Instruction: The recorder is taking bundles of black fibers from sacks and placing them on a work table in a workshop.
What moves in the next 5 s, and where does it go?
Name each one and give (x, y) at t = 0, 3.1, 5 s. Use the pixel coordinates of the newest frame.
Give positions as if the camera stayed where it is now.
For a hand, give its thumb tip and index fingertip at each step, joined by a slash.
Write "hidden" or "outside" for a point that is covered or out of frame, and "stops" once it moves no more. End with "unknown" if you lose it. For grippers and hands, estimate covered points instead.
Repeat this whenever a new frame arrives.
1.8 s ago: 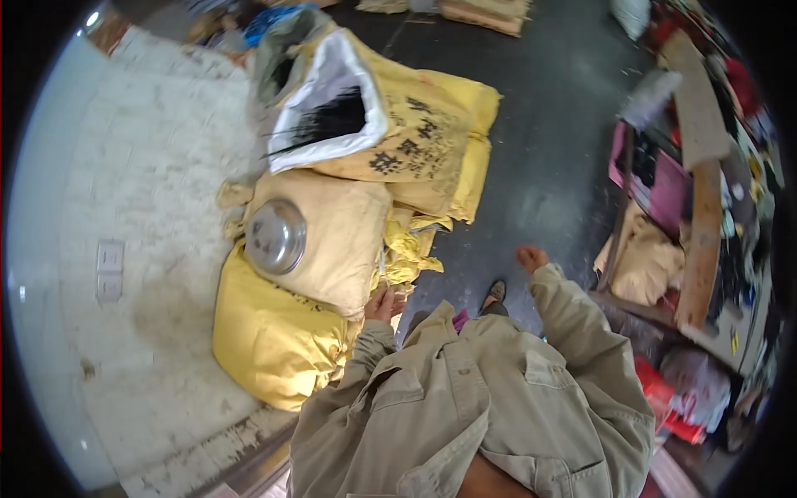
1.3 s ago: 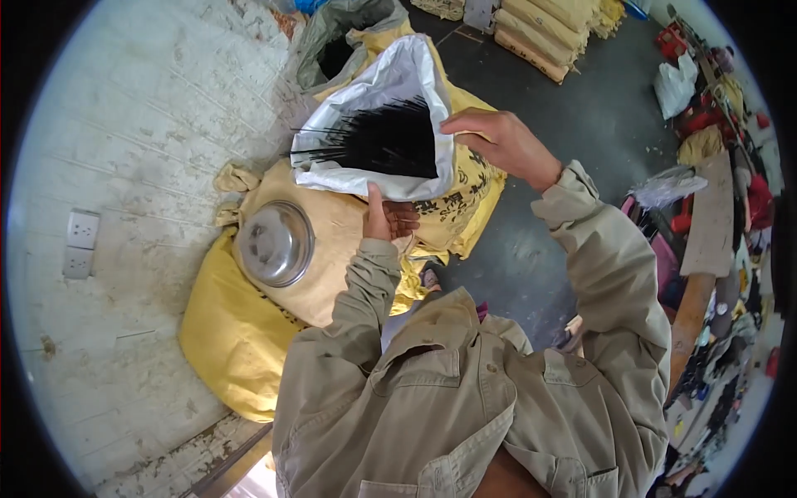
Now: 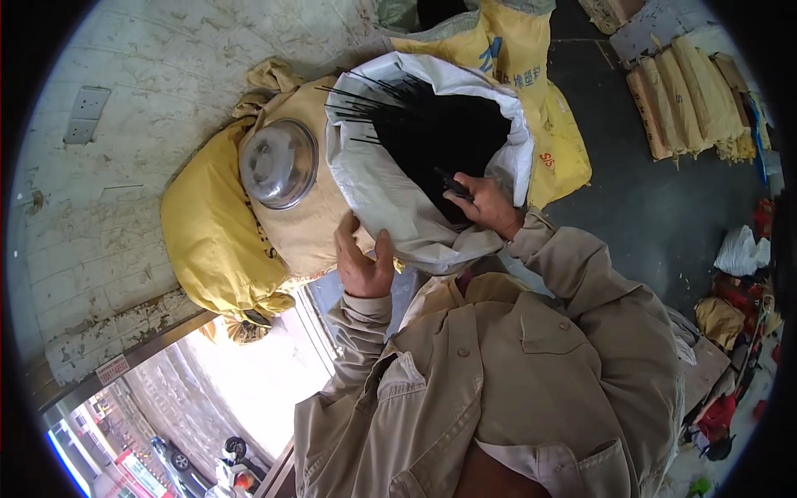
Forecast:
yellow printed sack with white lining: (430, 168) (202, 238) (486, 179)
bundle of black fibers: (453, 187) (100, 223) (198, 188)
right hand: (445, 195)/(457, 190) (41, 164)/(61, 166) (568, 168)/(570, 168)

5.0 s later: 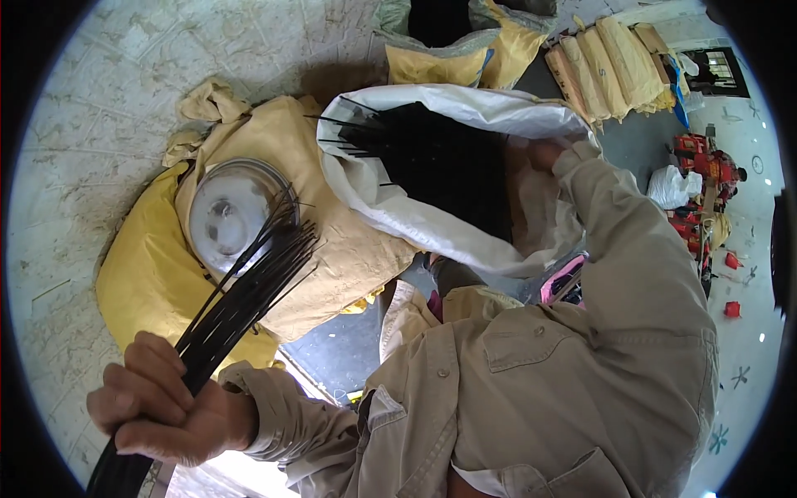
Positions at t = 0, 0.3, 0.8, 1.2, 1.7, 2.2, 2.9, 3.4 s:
yellow printed sack with white lining: (455, 181) (457, 174) (450, 186) (436, 185) (419, 195) (412, 203) (418, 194) (442, 168)
bundle of black fibers: (218, 330) (232, 305) (245, 302) (269, 296) (280, 291) (288, 278) (318, 302) (235, 187)
handful of black fibers: hidden hidden hidden hidden hidden hidden (445, 170) (630, 88)
left hand: (109, 444)/(119, 385) (104, 430)/(154, 413) (113, 433)/(154, 409) (127, 441)/(173, 410) (135, 457)/(160, 418) (147, 459)/(178, 428) (223, 463)/(261, 418) (420, 206)/(326, 111)
right hand: (544, 164)/(544, 163) (513, 161)/(512, 154) (496, 155)/(488, 148) (483, 183)/(479, 148) (481, 185)/(473, 156) (471, 190)/(462, 163) (489, 178)/(482, 156) (611, 84)/(592, 50)

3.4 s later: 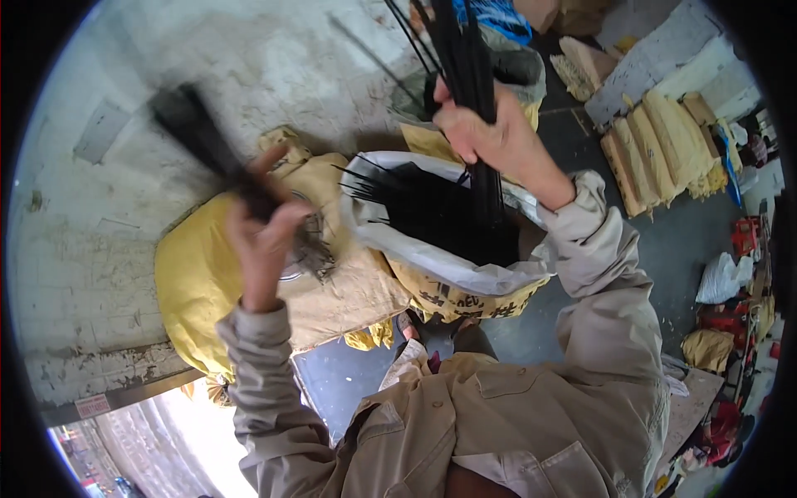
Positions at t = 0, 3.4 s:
bundle of black fibers: (237, 174) (453, 384)
left hand: (307, 199)/(282, 156) (456, 372)/(459, 368)
right hand: (435, 114)/(435, 97) (455, 391)/(468, 389)

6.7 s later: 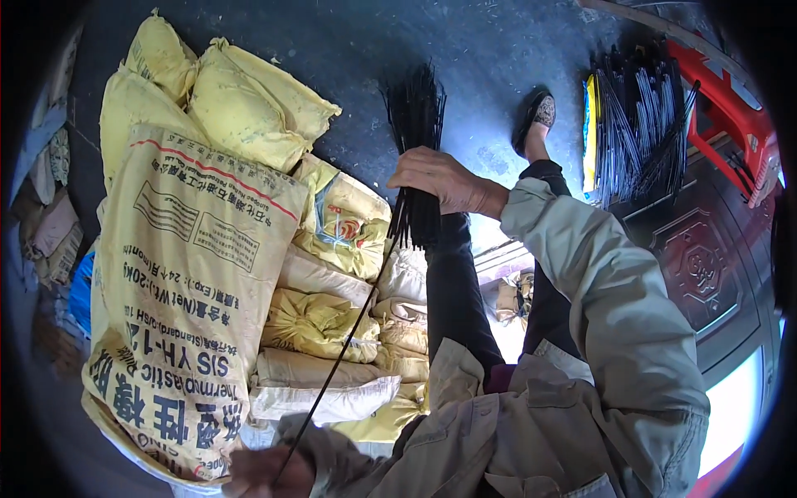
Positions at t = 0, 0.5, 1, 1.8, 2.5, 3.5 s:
bundle of black fibers: (417, 162) (422, 162) (428, 154) (429, 150) hidden hidden
few long black fiber strands: (336, 361) (137, 405) hidden hidden hidden hidden
right hand: (408, 204)/(396, 185) (410, 210)/(410, 198) (409, 200)/(411, 184) (413, 198)/(419, 179) unknown

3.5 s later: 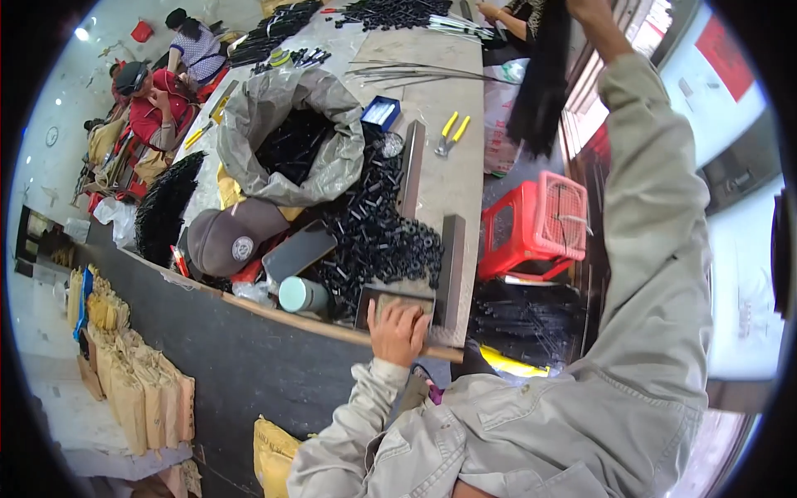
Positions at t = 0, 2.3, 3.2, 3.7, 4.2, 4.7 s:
left hand: (425, 319)/(418, 311) outside unknown
right hand: outside (364, 400)/(365, 397) outside unknown

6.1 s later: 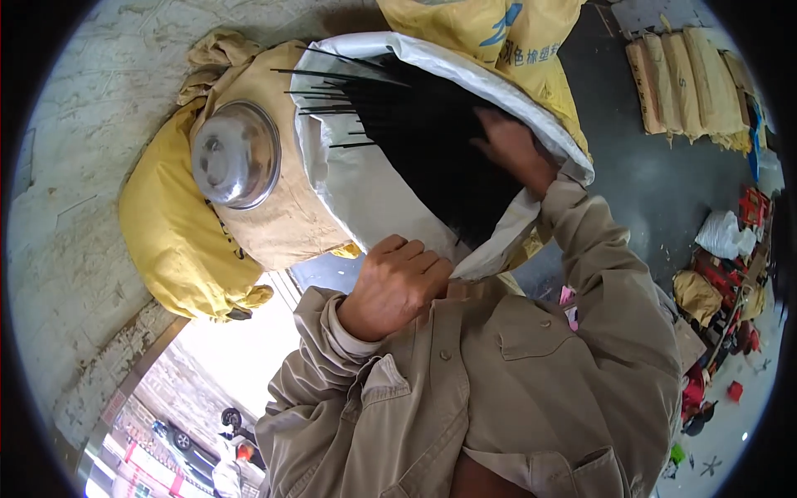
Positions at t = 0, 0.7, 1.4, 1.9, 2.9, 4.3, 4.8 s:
yellow printed sack with white lining: (436, 156) (426, 142) (421, 146) (435, 148) (444, 162) stops
bundle of black fibers: (361, 97) (361, 97) (351, 93) (502, 54) (550, 103) (425, 116) (411, 126)
left hand: (437, 283)/(440, 269) (435, 283)/(426, 276) (424, 284)/(421, 273) (416, 295)/(410, 284) (430, 151)/(434, 107) (430, 140)/(436, 133) (441, 134)/(454, 122)
right hand: (474, 151)/(472, 116) (408, 143)/(412, 70) (367, 104)/(364, 79) (468, 71)/(467, 76) (518, 109)/(519, 108) (444, 144)/(452, 92) (460, 139)/(467, 107)

